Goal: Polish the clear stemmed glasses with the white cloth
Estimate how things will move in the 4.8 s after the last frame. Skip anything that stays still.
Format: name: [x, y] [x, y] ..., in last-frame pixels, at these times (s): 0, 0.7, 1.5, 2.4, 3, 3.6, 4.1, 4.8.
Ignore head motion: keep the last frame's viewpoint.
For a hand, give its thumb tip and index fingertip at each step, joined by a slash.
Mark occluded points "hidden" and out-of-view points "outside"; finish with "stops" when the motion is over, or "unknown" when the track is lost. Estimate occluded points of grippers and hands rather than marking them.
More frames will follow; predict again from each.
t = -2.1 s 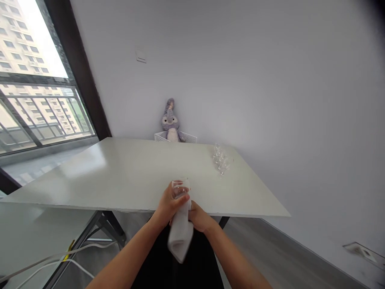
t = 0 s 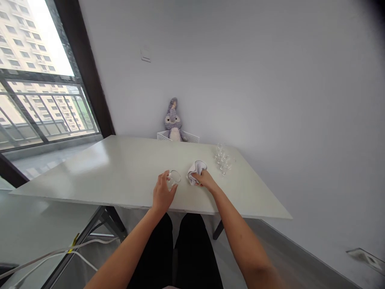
white cloth: [196, 171] [195, 169] [195, 169] [206, 161] [196, 178] [197, 169] [152, 161] [185, 185]
clear stemmed glass: [172, 179] [220, 176] [225, 171] [225, 177] stops
left hand: [174, 184]/[169, 171] [184, 184]/[178, 172] [174, 186]/[175, 181] [172, 185]/[174, 183] [167, 185]/[166, 179] [146, 181]/[141, 175] [141, 183]/[133, 176] [139, 184]/[131, 177]
right hand: [193, 174]/[196, 176] [215, 181]/[216, 180] [220, 178]/[221, 175] [193, 157]/[199, 159] [189, 192]/[193, 183] [195, 175]/[196, 171] [147, 167]/[148, 163] [196, 195]/[187, 187]

